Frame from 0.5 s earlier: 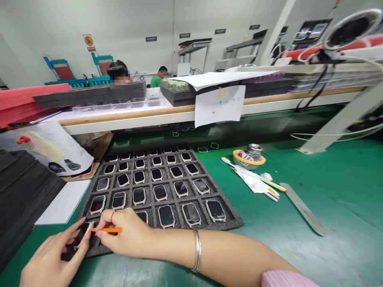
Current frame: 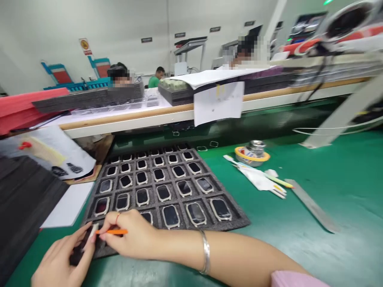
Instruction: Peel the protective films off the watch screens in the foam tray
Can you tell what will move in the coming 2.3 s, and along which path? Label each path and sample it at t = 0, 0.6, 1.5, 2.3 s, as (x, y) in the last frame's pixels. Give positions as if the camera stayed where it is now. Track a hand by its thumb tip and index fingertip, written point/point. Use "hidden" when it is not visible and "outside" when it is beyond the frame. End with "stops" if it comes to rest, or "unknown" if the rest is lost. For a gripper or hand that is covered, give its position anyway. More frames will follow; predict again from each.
orange plastic pry tool: (113, 232) (111, 238) (224, 187) (236, 181)
silver-framed smartwatch case: (87, 238) (83, 250) (87, 242) (87, 244)
left hand: (90, 241)/(88, 229) (92, 242)/(91, 231) (95, 241)/(90, 224) (148, 227)/(145, 216)
right hand: (100, 239)/(100, 238) (102, 241)/(99, 245) (221, 186)/(208, 179) (228, 214)/(216, 200)

